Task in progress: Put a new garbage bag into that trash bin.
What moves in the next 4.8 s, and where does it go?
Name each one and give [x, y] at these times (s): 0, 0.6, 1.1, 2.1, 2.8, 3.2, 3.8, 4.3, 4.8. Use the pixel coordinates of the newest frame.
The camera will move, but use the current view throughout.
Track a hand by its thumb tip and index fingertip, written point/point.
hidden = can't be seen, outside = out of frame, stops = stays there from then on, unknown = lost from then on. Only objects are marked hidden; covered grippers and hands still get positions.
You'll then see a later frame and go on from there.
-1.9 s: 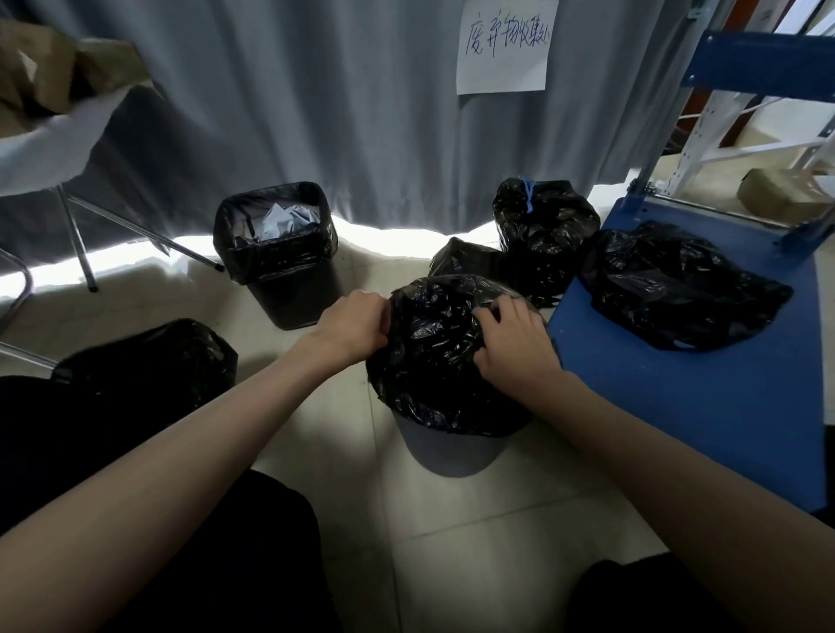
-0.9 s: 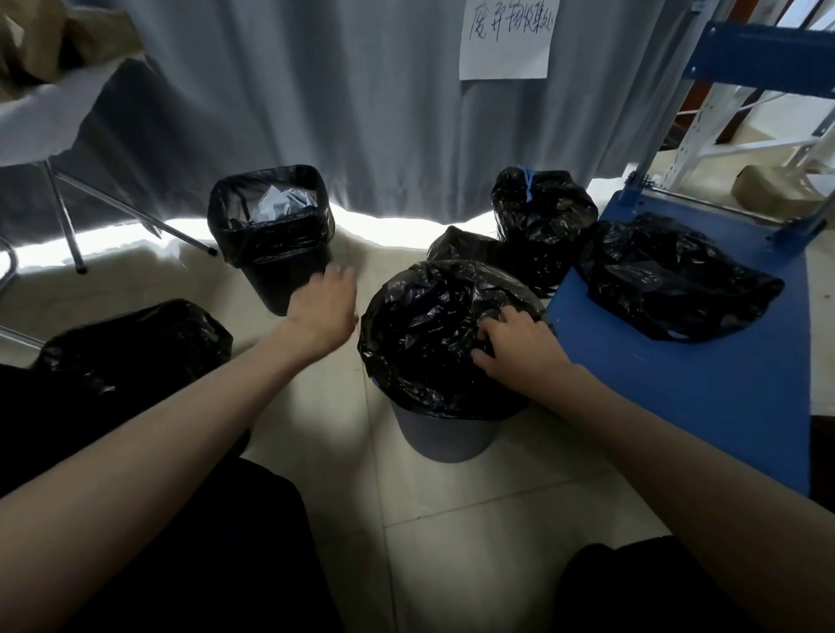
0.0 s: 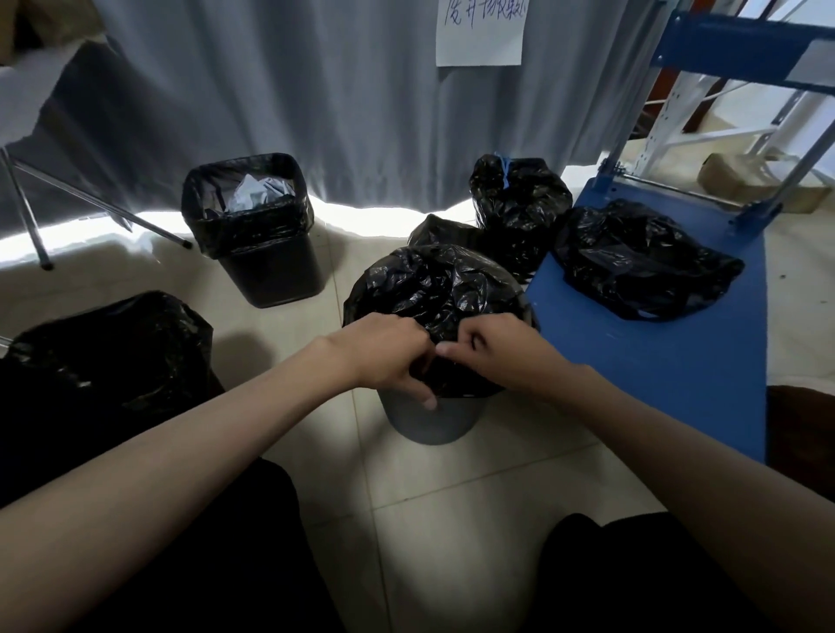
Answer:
left hand: [437, 402]/[416, 368] [465, 399]/[448, 374] [405, 355]/[418, 317] [449, 308]/[459, 289] [420, 332]/[418, 304] [410, 349]/[404, 327] [436, 384]/[429, 379] [435, 372]/[433, 363] [368, 337]/[382, 340]
right hand: [438, 349]/[472, 354] [526, 316]/[535, 323] [444, 354]/[446, 327] [452, 365]/[460, 355] [455, 331]/[460, 295] [438, 366]/[445, 350] [452, 373]/[461, 362] [464, 384]/[459, 362] [478, 357]/[497, 372]

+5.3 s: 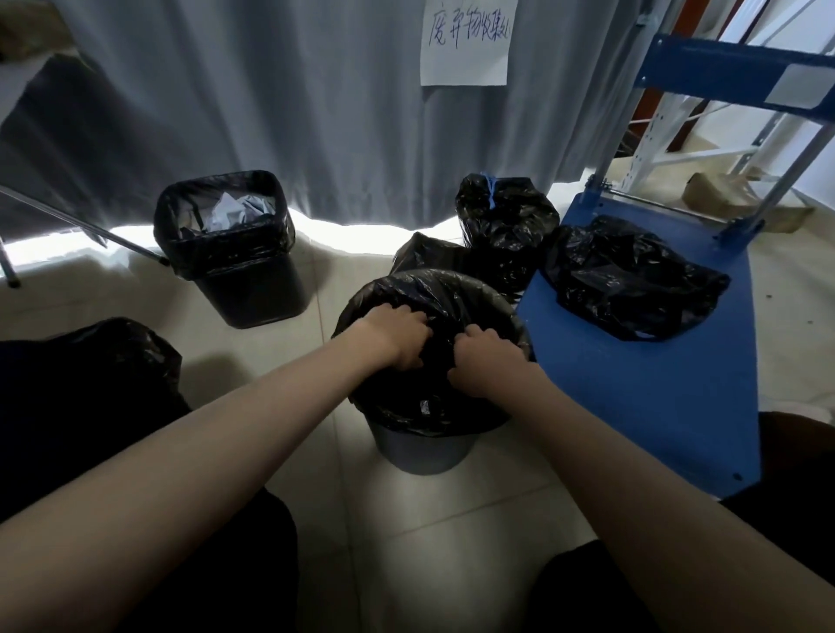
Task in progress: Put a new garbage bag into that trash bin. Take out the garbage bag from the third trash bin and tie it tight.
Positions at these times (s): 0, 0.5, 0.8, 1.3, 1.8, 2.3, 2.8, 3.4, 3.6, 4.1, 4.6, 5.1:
round gray trash bin: [428, 390] [428, 390] [428, 390] [428, 390] [425, 387] [423, 385] [303, 372] [242, 373] [218, 369] [207, 369] [191, 371] [177, 355]
empty black garbage bag: [433, 352] [429, 350] [432, 349] [432, 349] [427, 352] [424, 350] [287, 336] [220, 335] [191, 331] [175, 331] [158, 324] [160, 323]
left hand: [423, 359]/[427, 332] [405, 350]/[397, 333] [433, 332]/[450, 316] [400, 352]/[404, 333] [356, 369]/[349, 339] [378, 369]/[360, 315] [283, 353]/[230, 318] [208, 366]/[160, 354] [214, 336]/[188, 330] [193, 366]/[202, 353] [225, 357]/[205, 341] [228, 222]/[215, 213]
right hand: [448, 367]/[458, 343] [448, 355]/[459, 344] [468, 332]/[470, 330] [496, 343]/[484, 338] [510, 353]/[507, 322] [504, 353]/[513, 317] [346, 360]/[359, 322] [269, 350]/[291, 290] [246, 347]/[266, 291] [252, 339]/[253, 305] [277, 338]/[247, 300] [300, 259]/[294, 233]

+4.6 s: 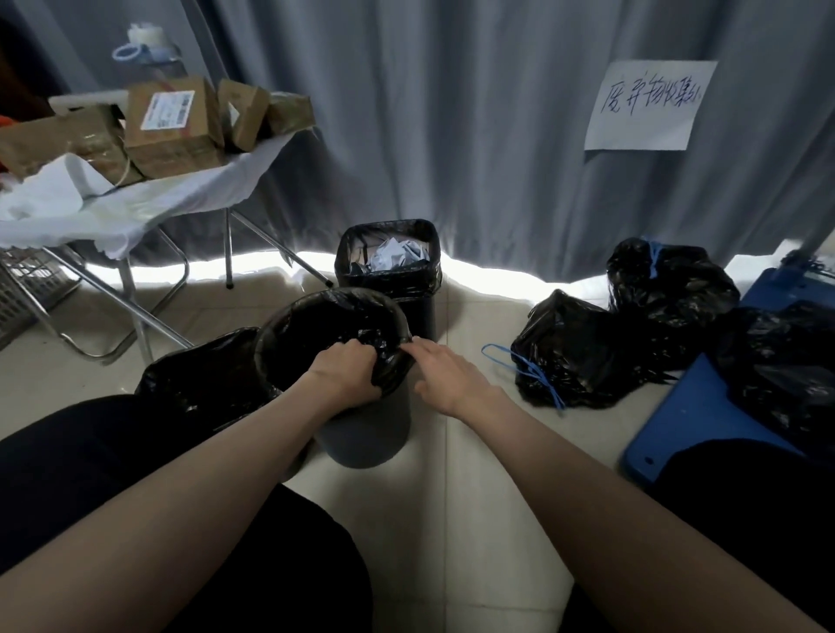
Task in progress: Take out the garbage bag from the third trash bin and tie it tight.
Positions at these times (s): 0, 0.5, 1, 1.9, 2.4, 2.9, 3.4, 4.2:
round gray trash bin: [344, 388] [339, 365] stops
rectangular black trash bin: [391, 274] [391, 274] [386, 268] [458, 299] [489, 375] [542, 418] [566, 431] [569, 431]
black drawstring bag of crumpled paper: [389, 257] [389, 257] [386, 254] [460, 278] [492, 348] [548, 388] [575, 403] [578, 392]
left hand: [379, 386]/[366, 368] [403, 271]/[393, 261] [363, 276]/[347, 267] [419, 293]/[412, 282] [462, 368]/[448, 332] [526, 422]/[496, 372] [545, 436]/[515, 362] [661, 468]/[679, 459]
right hand: [424, 378]/[404, 339] [455, 311]/[453, 286] [428, 271]/[427, 262] [495, 303]/[490, 289] [556, 378]/[546, 374] [612, 446]/[628, 434] [661, 417]/[675, 422] [683, 462]/[686, 457]

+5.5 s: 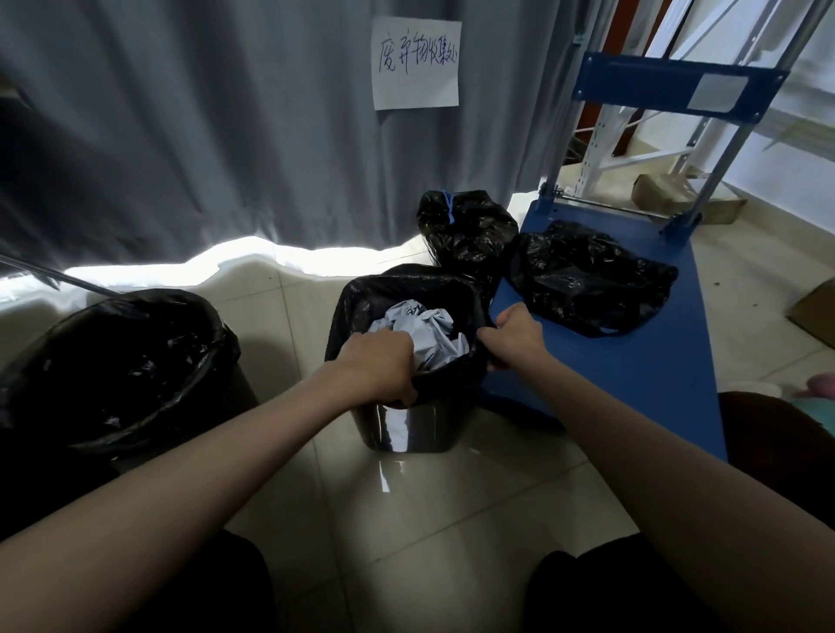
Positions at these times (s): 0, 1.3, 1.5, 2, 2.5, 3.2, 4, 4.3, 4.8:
left hand: [414, 391]/[395, 378] [452, 286]/[444, 280] [443, 260]/[443, 256] [449, 273]/[455, 276] [416, 251]/[412, 243] [381, 256]/[387, 257] [354, 291]/[341, 269] [343, 319]/[338, 300] [359, 296]/[344, 296]
right hand: [482, 330]/[498, 323] [480, 280]/[483, 283] [475, 266]/[469, 272] [455, 276]/[466, 272] [471, 276]/[476, 267] [442, 254]/[437, 258] [378, 268]/[381, 258] [375, 266]/[377, 265] [411, 254]/[402, 251]

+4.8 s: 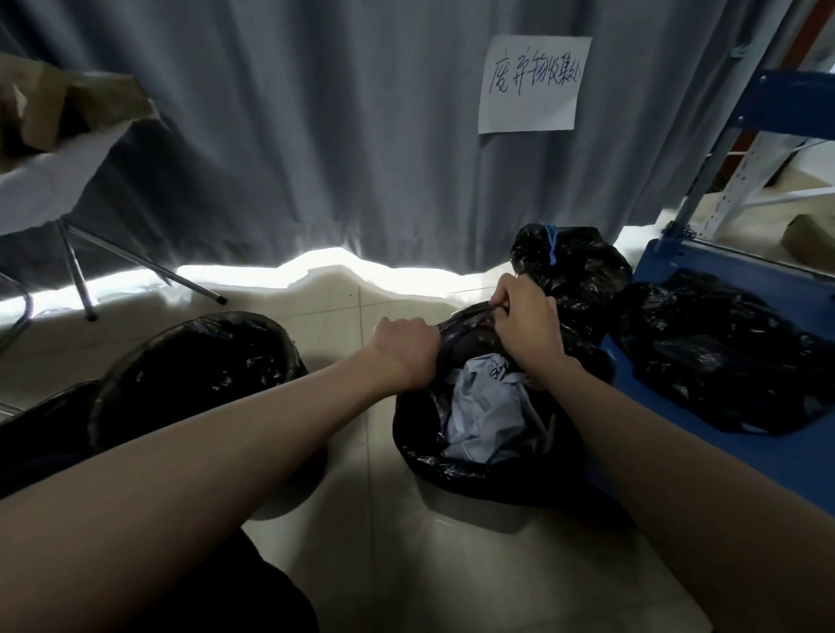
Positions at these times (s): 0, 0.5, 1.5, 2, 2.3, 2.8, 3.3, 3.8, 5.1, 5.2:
left hand: [441, 350]/[423, 345] [458, 337]/[455, 324] [441, 438]/[443, 429] [453, 477]/[443, 452] [429, 469]/[429, 451] [389, 441]/[392, 428] [411, 364]/[394, 356] [403, 370]/[391, 360] [431, 337]/[429, 317] [458, 338]/[452, 323]
right hand: [506, 308]/[496, 305] [514, 322]/[509, 313] [474, 486]/[480, 468] [497, 447]/[508, 449] [513, 440]/[520, 440] [516, 428]/[521, 425] [502, 427]/[528, 447] [513, 510]/[529, 481] [516, 414]/[555, 429] [577, 387]/[591, 396]

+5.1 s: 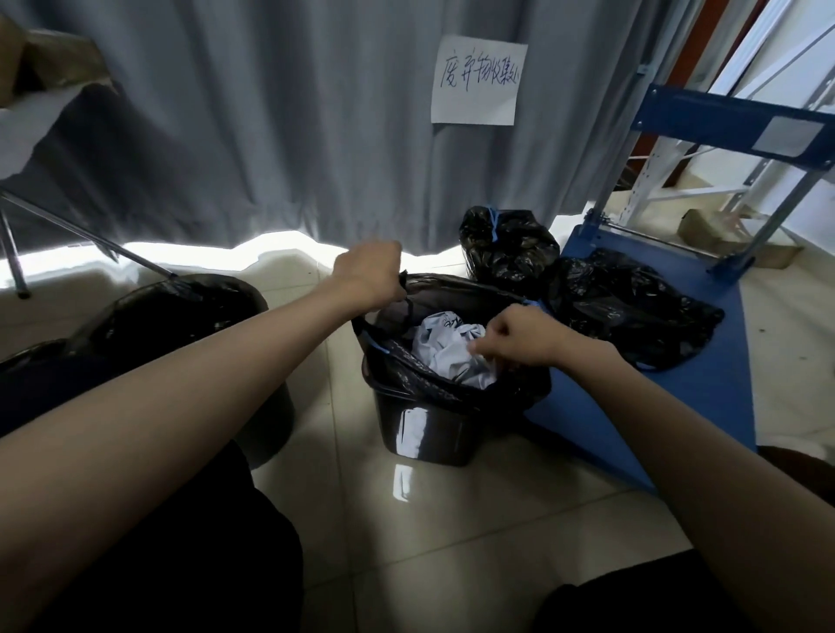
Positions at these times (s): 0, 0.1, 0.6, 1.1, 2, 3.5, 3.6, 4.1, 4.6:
left hand: [395, 287]/[393, 270] [417, 288]/[412, 277] [439, 295]/[430, 285] [462, 285]/[458, 259] [484, 227]/[477, 233] [520, 279]/[508, 271] [518, 281]/[503, 273] [507, 267]/[504, 264] [491, 261]/[488, 262]
right hand: [464, 345]/[495, 357] [512, 325]/[522, 331] [539, 319]/[548, 328] [529, 295]/[532, 293] [518, 319]/[523, 323] [519, 259]/[521, 248] [516, 258]/[526, 248] [501, 296]/[517, 284] [520, 322]/[527, 315]

